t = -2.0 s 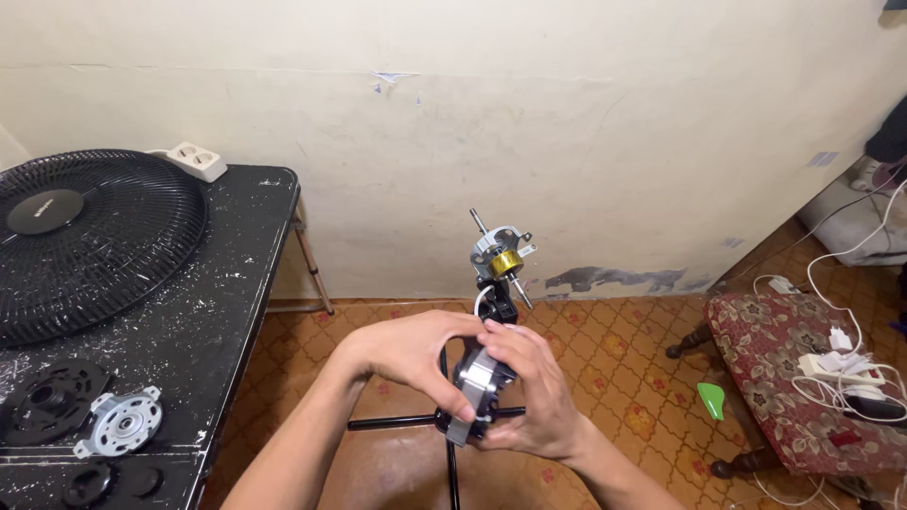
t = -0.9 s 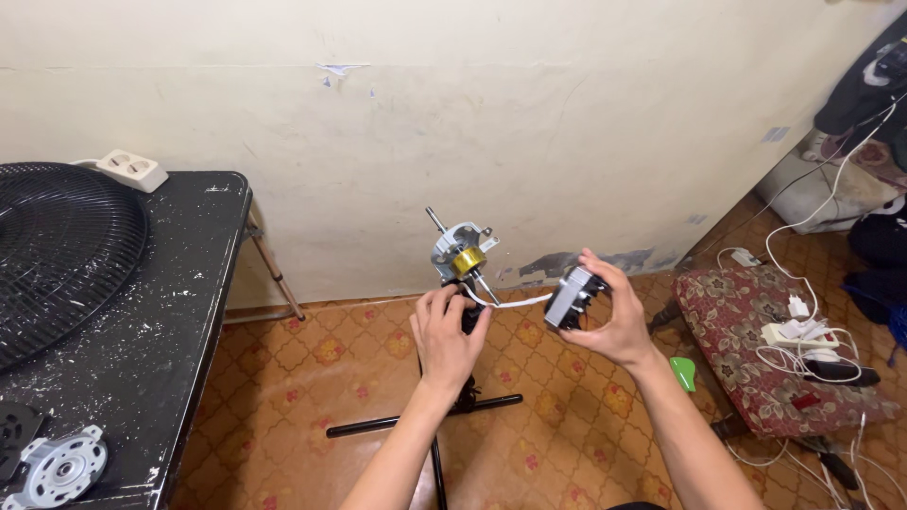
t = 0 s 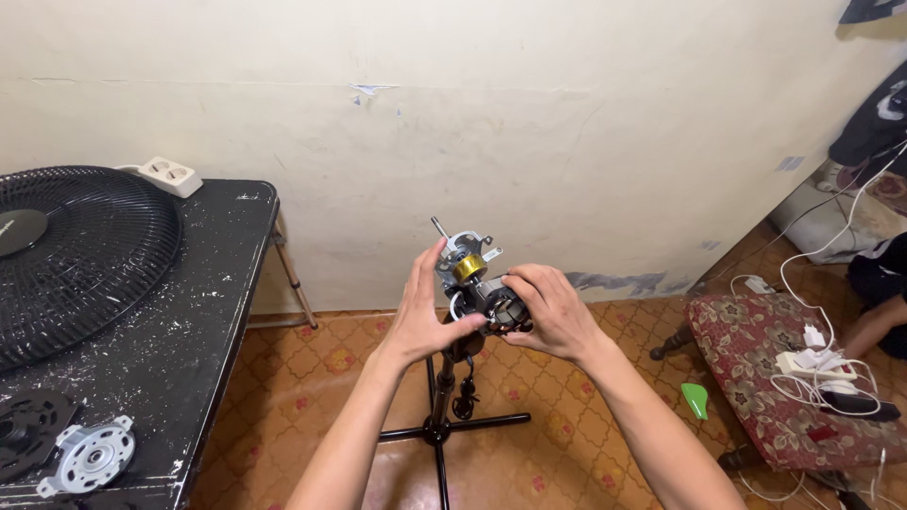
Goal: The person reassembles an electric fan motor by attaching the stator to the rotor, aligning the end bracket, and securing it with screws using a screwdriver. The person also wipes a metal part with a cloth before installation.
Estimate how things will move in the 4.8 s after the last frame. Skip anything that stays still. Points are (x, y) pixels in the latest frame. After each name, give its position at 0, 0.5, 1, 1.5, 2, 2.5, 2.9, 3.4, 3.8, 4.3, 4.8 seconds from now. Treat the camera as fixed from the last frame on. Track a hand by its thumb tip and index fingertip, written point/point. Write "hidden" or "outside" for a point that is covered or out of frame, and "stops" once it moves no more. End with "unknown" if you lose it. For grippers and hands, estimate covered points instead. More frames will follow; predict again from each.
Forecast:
motor stator with copper coils and wires: (503, 303) (484, 282) (515, 309) (552, 312) (552, 315) (580, 332) (554, 344) (520, 381) (405, 474) (379, 447) (464, 410)
left hand: (481, 322)/(441, 238) (478, 311)/(432, 227) (463, 253)/(474, 235) (451, 252)/(440, 241) (437, 289)/(405, 270) (504, 378)/(511, 365) (522, 402)/(494, 360) (514, 417)/(498, 375) (395, 496)/(403, 462) (362, 458)/(376, 427) (471, 409)/(457, 389)
right hand: (505, 338)/(507, 278) (487, 318)/(492, 261) (501, 333)/(530, 287) (519, 333)/(577, 293) (524, 348)/(574, 290) (587, 334)/(584, 309) (589, 320)/(537, 343) (563, 365)/(504, 414) (513, 368)/(509, 354) (479, 355)/(457, 344) (530, 359)/(515, 335)

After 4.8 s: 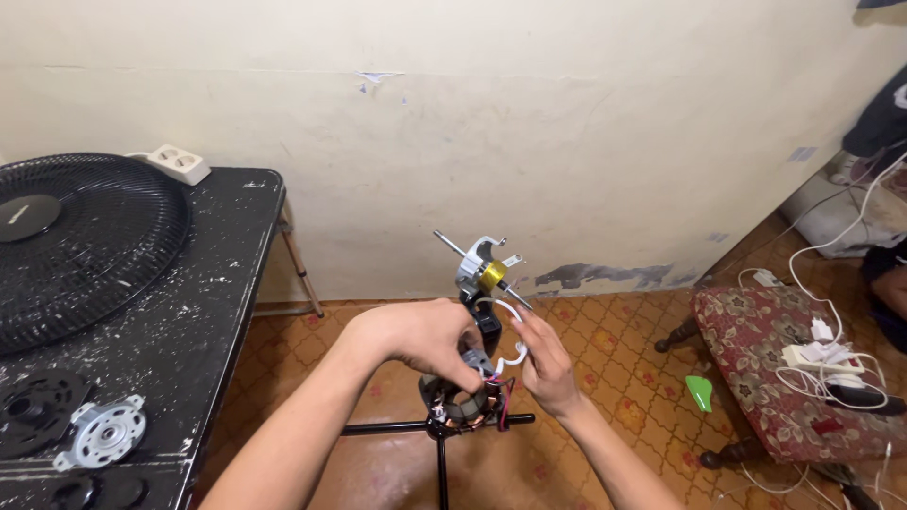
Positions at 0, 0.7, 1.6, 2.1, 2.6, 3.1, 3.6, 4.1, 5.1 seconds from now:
motor stator with copper coils and wires: (463, 388) (558, 380) (604, 322) (557, 315) (513, 312) (530, 304) (527, 304) (559, 298) (609, 306)
black fan stand with rotor head: (480, 330) (480, 330) (480, 330) (480, 330) (480, 330) (480, 330) (480, 330) (462, 325) (467, 336)
left hand: (470, 387)/(457, 368) (558, 397)/(539, 358) (508, 335)/(498, 310) (496, 352)/(483, 325) (509, 343)/(503, 306) (531, 334)/(516, 306) (514, 335)/(508, 306) (466, 319)/(457, 301) (505, 340)/(513, 319)
right hand: (530, 343)/(516, 319) (601, 389)/(563, 377) (576, 344)/(628, 287) (550, 332)/(551, 321) (533, 305)/(497, 333) (564, 318)/(591, 273) (505, 335)/(557, 265) (551, 325)/(574, 262) (633, 328)/(608, 257)

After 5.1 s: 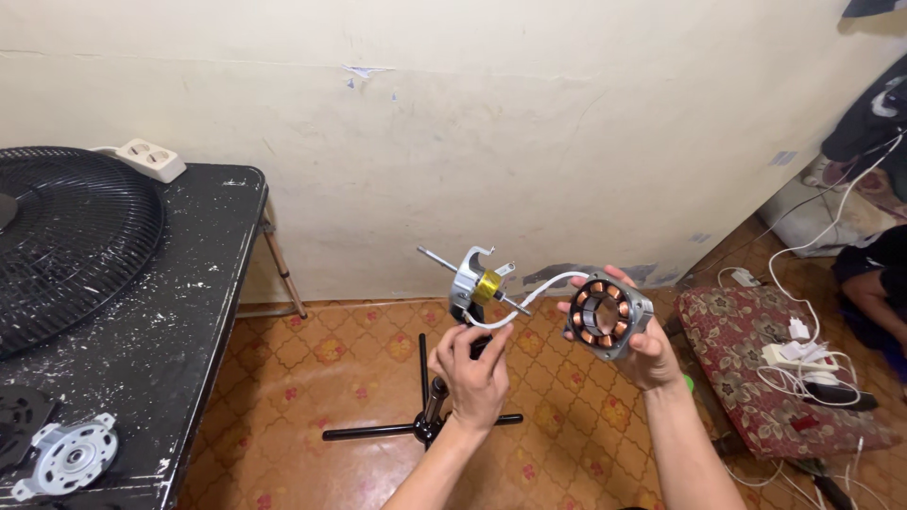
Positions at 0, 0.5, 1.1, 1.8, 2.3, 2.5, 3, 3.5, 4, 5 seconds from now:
motor stator with copper coils and wires: (608, 315) (571, 315) (536, 314) (558, 332) (570, 321) (585, 299) (599, 285) (570, 288) (564, 263) (537, 278)
left hand: (500, 348)/(509, 327) (509, 358)/(512, 324) (443, 268)/(443, 237) (429, 275)/(439, 234) (455, 288)/(461, 252) (462, 301)/(460, 255) (470, 312)/(454, 280) (512, 342)/(508, 302) (517, 342)/(512, 321) (472, 316)/(485, 240)
right hand: (634, 338)/(605, 265) (571, 343)/(579, 273) (518, 342)/(556, 280) (550, 356)/(576, 296) (573, 348)/(580, 278) (610, 315)/(584, 258) (635, 299)/(582, 256) (596, 304)/(571, 250) (588, 275)/(566, 234) (547, 300)/(536, 235)

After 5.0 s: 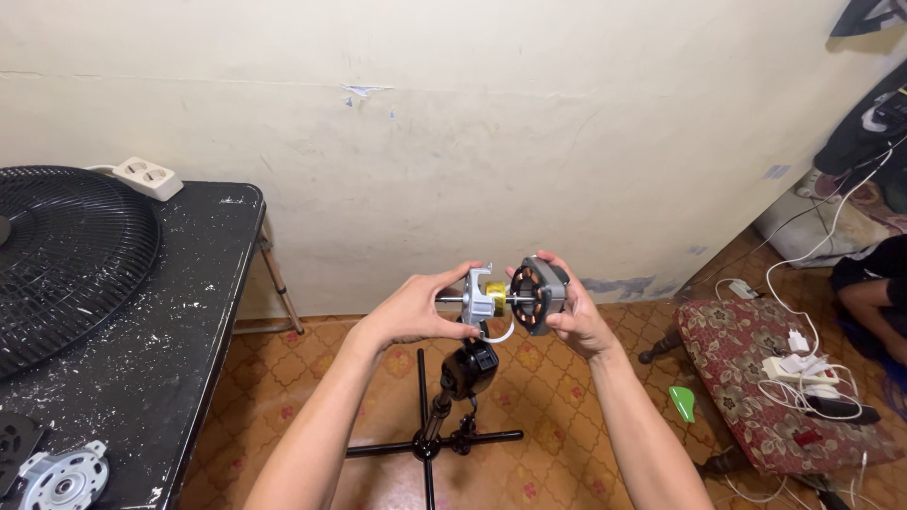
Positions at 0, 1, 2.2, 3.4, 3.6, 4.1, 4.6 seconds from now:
motor stator with copper coils and wires: (537, 296) (508, 292) (493, 288) (467, 289) (465, 286) (467, 283) (460, 271)
black fan stand with rotor head: (469, 367) (464, 364) (465, 358) (459, 360) (458, 359) (460, 358) (454, 350)
left hand: (473, 336)/(484, 259) (472, 338)/(478, 261) (475, 339)/(453, 270) (455, 323)/(445, 256) (452, 298)/(445, 261) (450, 278)/(452, 266) (436, 260)/(445, 252)
right hand: (547, 318)/(535, 253) (503, 336)/(507, 264) (478, 325)/(505, 256) (496, 293)/(481, 262) (494, 292)/(483, 261) (493, 287)/(478, 260) (513, 237)/(506, 222)

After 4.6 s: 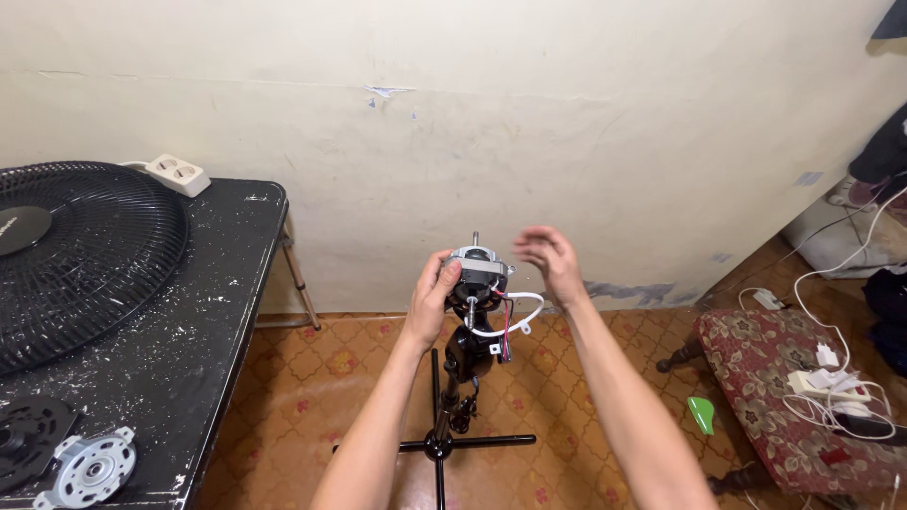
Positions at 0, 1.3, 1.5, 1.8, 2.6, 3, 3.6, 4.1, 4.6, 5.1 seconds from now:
motor stator with copper coils and wires: (478, 273) (461, 278) (463, 283) (461, 284) (461, 286) (460, 281) (456, 287) (458, 305) (461, 288) (470, 244)
black fan stand with rotor head: (469, 353) (455, 357) (455, 362) (454, 363) (456, 364) (453, 357) (449, 362) (454, 377) (455, 360) (458, 317)
left hand: (454, 262)/(463, 255) (441, 273)/(444, 262) (443, 279)/(444, 266) (440, 281)/(442, 268) (438, 283)/(441, 273) (440, 278)/(440, 269) (448, 310)/(434, 262) (463, 352)/(438, 294) (492, 367)/(451, 307) (485, 318)/(462, 283)
right hand: (531, 241)/(524, 226) (485, 363)/(499, 292) (495, 341)/(516, 294) (503, 342)/(501, 321) (501, 287)/(491, 277) (496, 282)/(482, 253) (484, 287)/(472, 259) (489, 306)/(469, 269) (487, 292)/(467, 259) (497, 246)/(479, 214)

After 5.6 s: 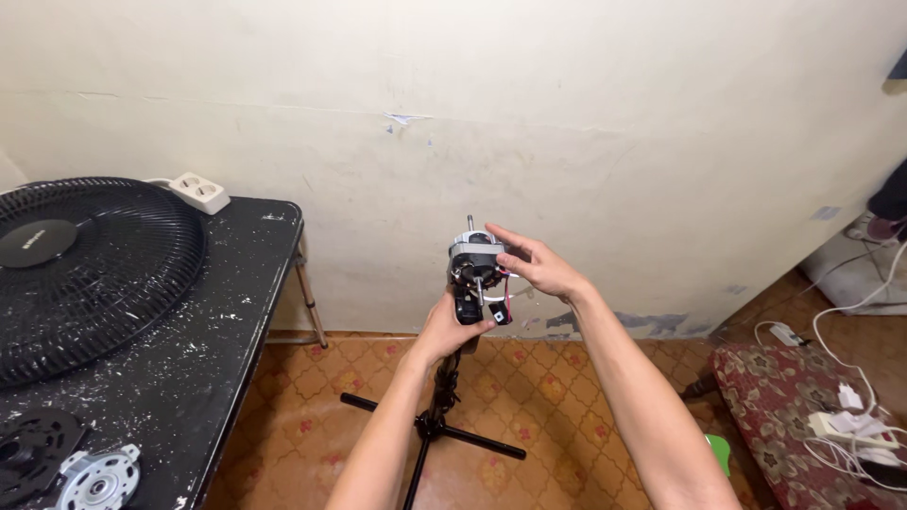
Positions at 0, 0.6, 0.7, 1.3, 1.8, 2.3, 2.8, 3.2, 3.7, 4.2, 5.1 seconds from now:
motor stator with copper coils and wires: (478, 258) (478, 264) (479, 272) (469, 289) (466, 296) (458, 299) stops
black fan stand with rotor head: (465, 323) (462, 335) (462, 340) (449, 353) (442, 360) stops
silver motor end bracket: (96, 480) (96, 480) (96, 480) (96, 480) (96, 480) (96, 480) (96, 480) (96, 480) (139, 446) (156, 413) (281, 374)
left hand: (493, 321)/(467, 276) (486, 335)/(469, 305) (483, 343)/(467, 309) (468, 310)/(445, 252) (469, 328)/(442, 255) (399, 310)/(384, 274) (201, 378)/(179, 358) (161, 482)/(69, 412) (175, 473)/(89, 407) (192, 442)/(91, 374) (300, 430)/(279, 302)
right hand: (496, 257)/(488, 226) (501, 266)/(490, 245) (500, 272)/(491, 250) (492, 290)/(482, 252) (491, 303)/(479, 255) (525, 276)/(531, 257) (336, 354)/(321, 343) (211, 431)/(179, 395) (189, 451)/(170, 399) (211, 416)/(187, 372) (413, 397)/(391, 352)

